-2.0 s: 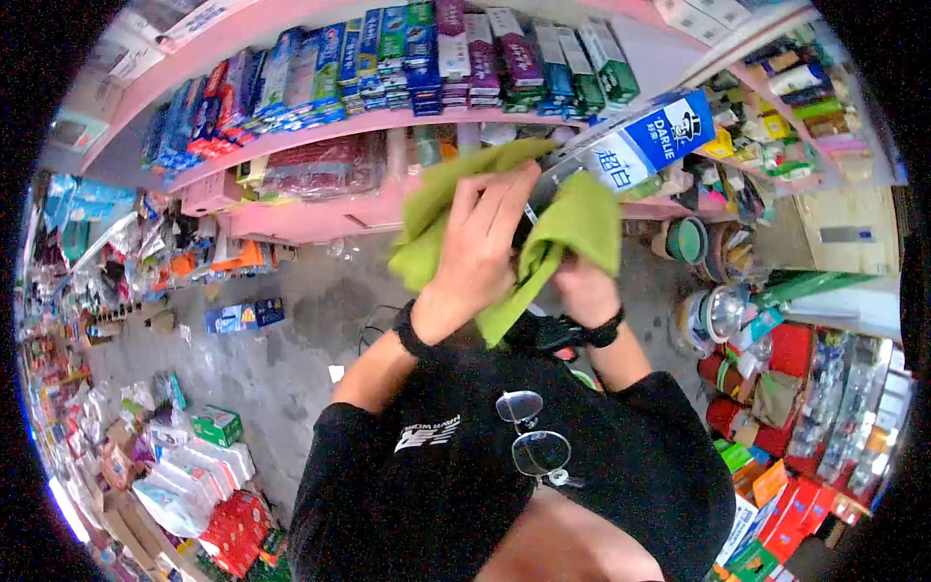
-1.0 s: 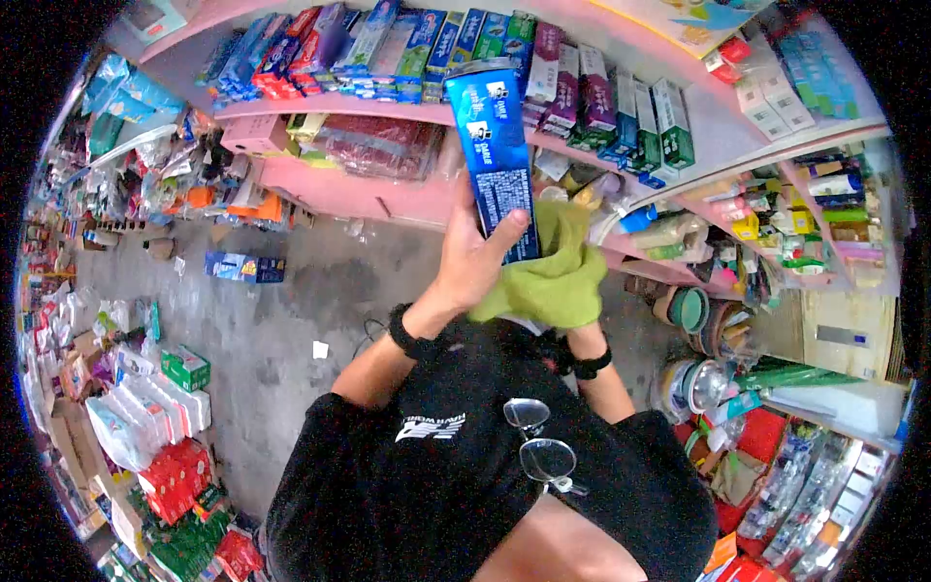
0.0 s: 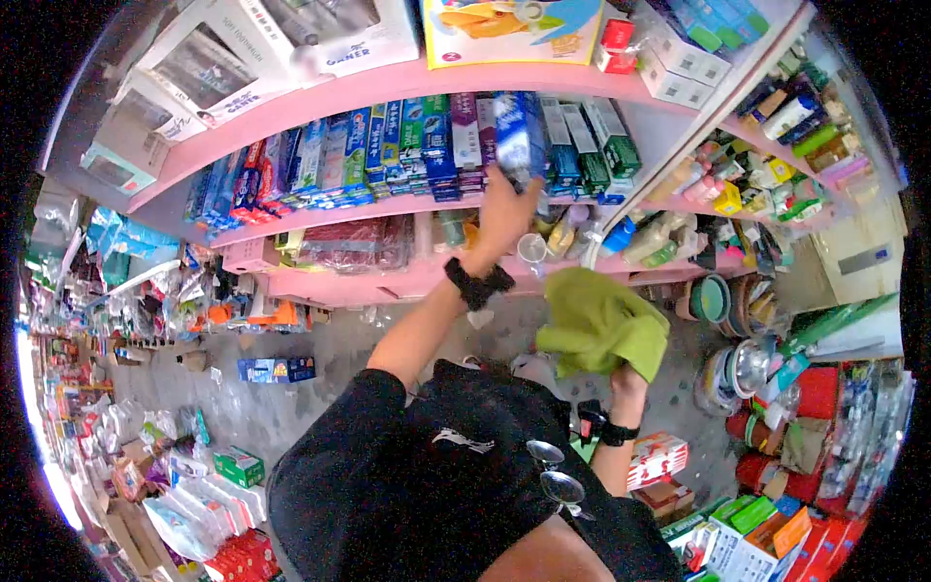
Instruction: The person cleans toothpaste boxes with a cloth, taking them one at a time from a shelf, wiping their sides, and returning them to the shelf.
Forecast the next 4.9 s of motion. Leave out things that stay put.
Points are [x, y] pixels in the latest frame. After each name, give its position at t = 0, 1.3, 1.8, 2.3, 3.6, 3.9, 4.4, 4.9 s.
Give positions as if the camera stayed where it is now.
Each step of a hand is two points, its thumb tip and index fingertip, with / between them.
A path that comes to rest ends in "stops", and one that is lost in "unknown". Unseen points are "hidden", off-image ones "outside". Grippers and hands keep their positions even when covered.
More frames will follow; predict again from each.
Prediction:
green cloth: [604, 323] [574, 329] [486, 236] [511, 328] hidden hidden hidden hidden
blue and white Darlie toothpaste box: [518, 138] [458, 133] [458, 133] [458, 133] hidden hidden hidden hidden
green and blue Darlie toothpaste box: [435, 124] [401, 163] [468, 299] [524, 260] [464, 118] [471, 110] [503, 115] [509, 128]
left hand: [536, 177]/[496, 159] [415, 218]/[401, 211] [436, 353]/[405, 315] [451, 350]/[450, 307] [481, 133]/[444, 111] [497, 131]/[459, 100] [532, 137]/[498, 102] [464, 166]/[438, 146]
right hand: [625, 351]/[628, 335] [593, 313]/[582, 297] [500, 278]/[505, 249] [518, 315]/[510, 300] unknown

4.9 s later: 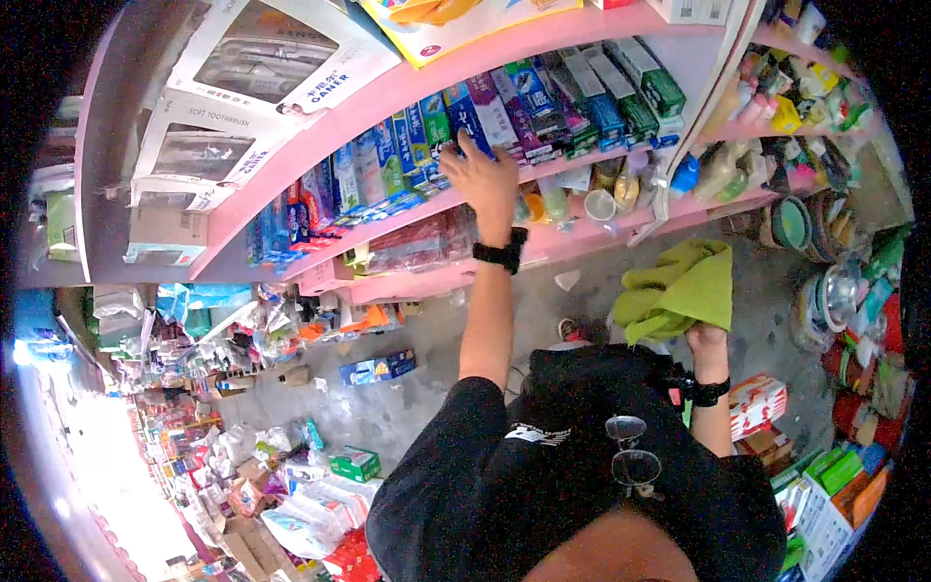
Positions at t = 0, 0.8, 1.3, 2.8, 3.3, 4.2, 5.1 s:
green cloth: hidden [636, 288] [555, 270] [593, 239] [730, 224] [749, 269] [675, 295]
dark blue toothpaste box: [465, 124] [451, 147] [526, 267] [554, 224] [660, 233] [616, 86] [616, 86]
dark blue toothpaste box: hidden [475, 134] [475, 134] [475, 134] [475, 134] [475, 134] [428, 142]
left hand: [497, 148]/[463, 135] [454, 195]/[446, 181] [517, 350]/[449, 325] [521, 330]/[472, 288] [590, 272]/[575, 248] [498, 175]/[467, 165] [435, 165]/[411, 171]

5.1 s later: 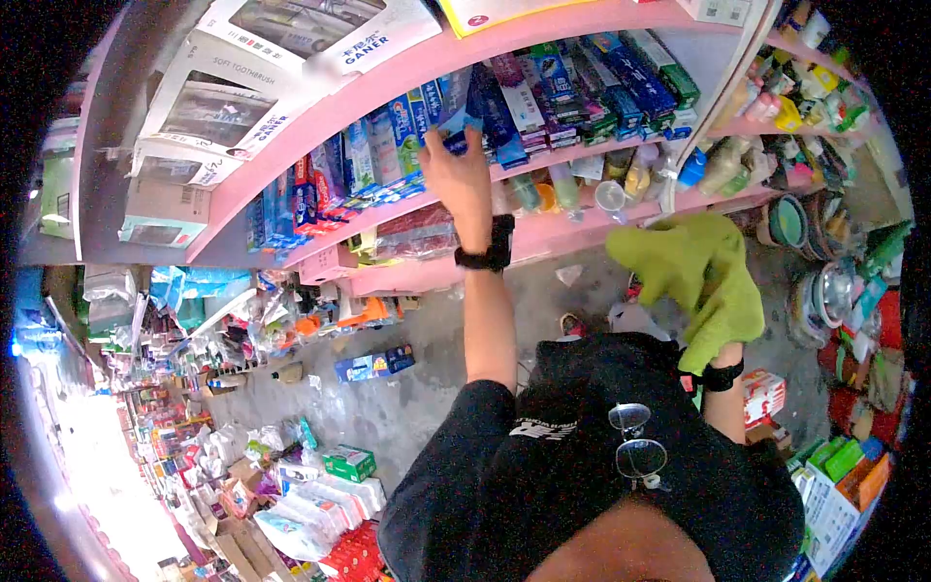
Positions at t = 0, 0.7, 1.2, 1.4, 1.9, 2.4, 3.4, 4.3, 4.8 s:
green cloth: [698, 274] [616, 252] [587, 292] [672, 209] [594, 290] [636, 284] [738, 296] [576, 290] [635, 193]
dark blue toothpaste box: [458, 116] [591, 207] [597, 188] [602, 226] [551, 161] [606, 175] [650, 68] stops
dark blue toothpaste box: [496, 119] [496, 119] [496, 119] [496, 119] [496, 119] [496, 119] [504, 125] [524, 248] [567, 262]
left hand: [471, 135]/[445, 140] [554, 318]/[544, 296] [554, 298]/[535, 273] [562, 334]/[510, 319] [567, 311]/[504, 268] [596, 260]/[563, 230] [529, 154]/[485, 146] [525, 303]/[485, 293] [558, 351]/[522, 354]
right hand: [718, 293]/[706, 266] [609, 266]/[604, 231] [595, 276]/[582, 243] [662, 233]/[656, 211] [577, 289]/[566, 266] [646, 273]/[629, 247] [755, 302]/[751, 282] [582, 284]/[562, 277] [625, 238]/[613, 210]

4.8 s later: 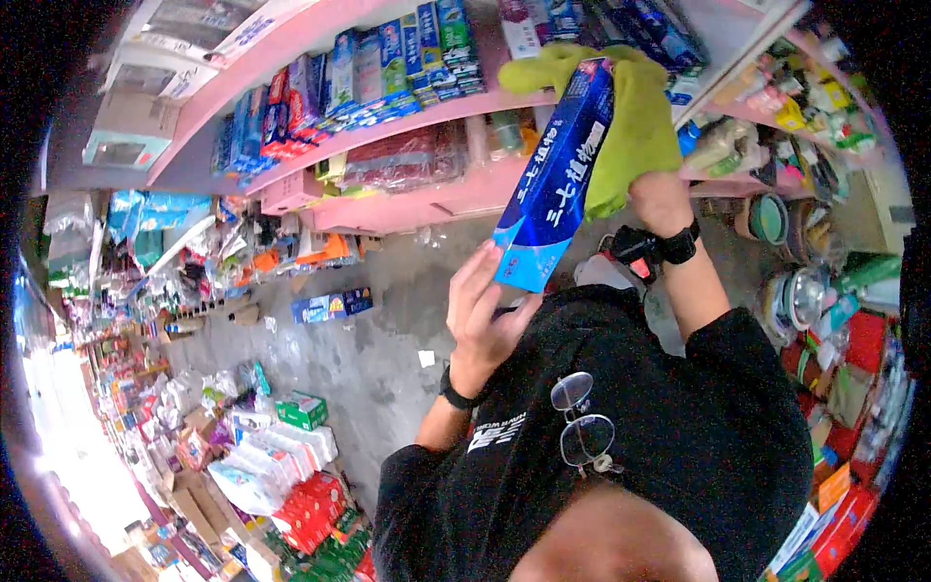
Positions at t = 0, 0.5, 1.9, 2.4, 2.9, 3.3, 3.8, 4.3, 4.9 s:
green cloth: [633, 131] [595, 208] [751, 208] [744, 214] [704, 182] [716, 208] [717, 205] [704, 192] [601, 194]
green and blue Darlie toothpaste box: [563, 17] [563, 17] [563, 17] [563, 17] [563, 17] [563, 17] [500, 19] [495, 45] [495, 45]
dark blue toothpaste box: [560, 175] [638, 98] [485, 132] [522, 116] [500, 60] [510, 85] stops
green and blue Darlie toothpaste box: [455, 29] [455, 29] [455, 29] [455, 29] [455, 29] [455, 29] [455, 29] [459, 30] [586, 105]
left hand: [537, 280]/[500, 270] [584, 207]/[565, 159] [486, 180]/[462, 176] [549, 160]/[530, 147] [523, 94]/[505, 79] [564, 68]/[535, 46] [529, 32]/[496, 12] [478, 48]/[449, 34] [561, 147]/[522, 105]
right hand: [617, 174]/[607, 145] [610, 185]/[587, 152] [738, 227]/[750, 209] [733, 233]/[744, 216] [706, 209]/[713, 190] [705, 235]/[712, 221] [711, 237]/[719, 224] [720, 216]/[719, 201] [609, 180]/[591, 154]

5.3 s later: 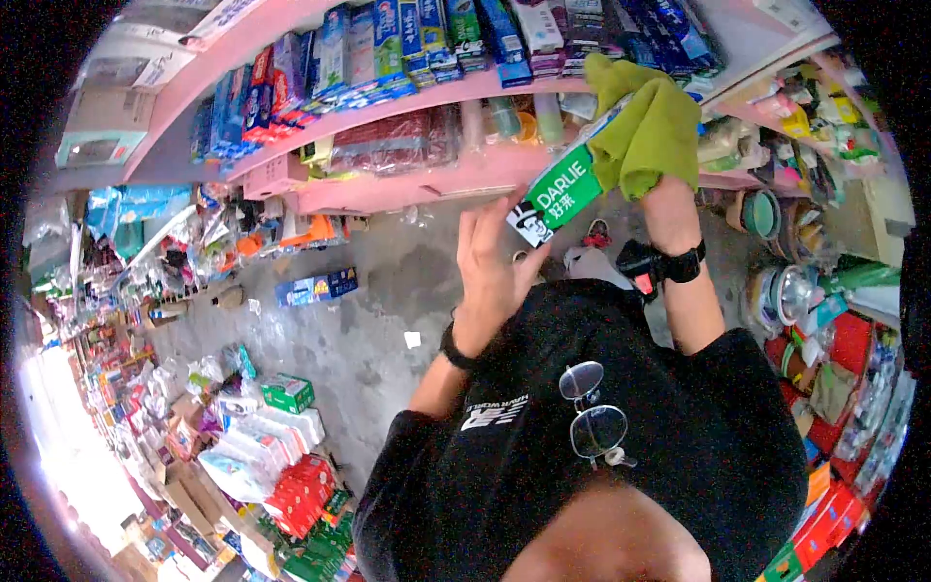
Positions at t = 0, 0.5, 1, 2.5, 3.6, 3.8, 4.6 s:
green cloth: [647, 131] [584, 210] [576, 268] [713, 267] [637, 190] [666, 183] [610, 316]
green and blue Darlie toothpaste box: [570, 186] [513, 152] [539, 206] [499, 8] stops
green and blue Darlie toothpaste box: [464, 26] [464, 26] [464, 26] [470, 14] [624, 180] [608, 181] [606, 271]
left hand: [548, 235]/[514, 188] [532, 222]/[443, 156] [561, 252]/[533, 151] [491, 55]/[463, 37] [577, 265]/[565, 231] [563, 266]/[544, 230] [628, 281]/[618, 217]
right hand: [624, 164]/[626, 122] [564, 206]/[554, 169] [558, 257]/[538, 216] [723, 263]/[717, 222] [633, 206]/[643, 170] [609, 213]/[596, 179] [594, 306]/[578, 237]

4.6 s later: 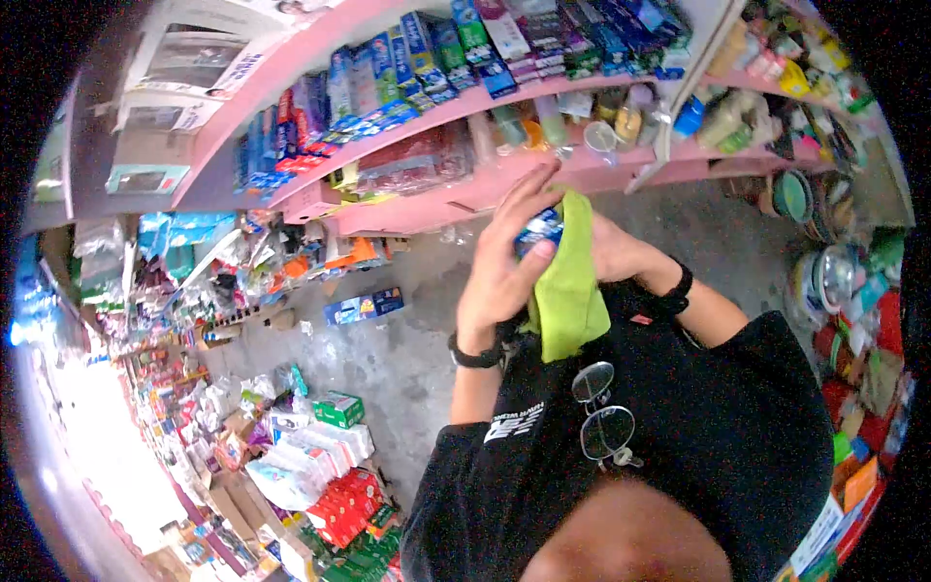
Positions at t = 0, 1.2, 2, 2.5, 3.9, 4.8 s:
green cloth: [570, 284] [605, 189] [518, 166] [645, 166] [622, 128] [548, 103]
green and blue Darlie toothpaste box: [540, 233] [622, 103] [435, 75] [479, 22] stops
green and blue Darlie toothpaste box: [449, 51] [449, 51] [449, 51] [452, 49] [455, 94] [579, 33]
left hand: [554, 235]/[543, 183] [557, 203]/[555, 169] [448, 105]/[451, 96] [474, 55]/[466, 53] [471, 131]/[466, 140] [521, 141]/[501, 94]
right hand: [551, 274]/[531, 213] [576, 190]/[577, 164] [528, 191]/[534, 171] [675, 167]/[682, 158] [606, 144]/[600, 112] [549, 123]/[539, 98]

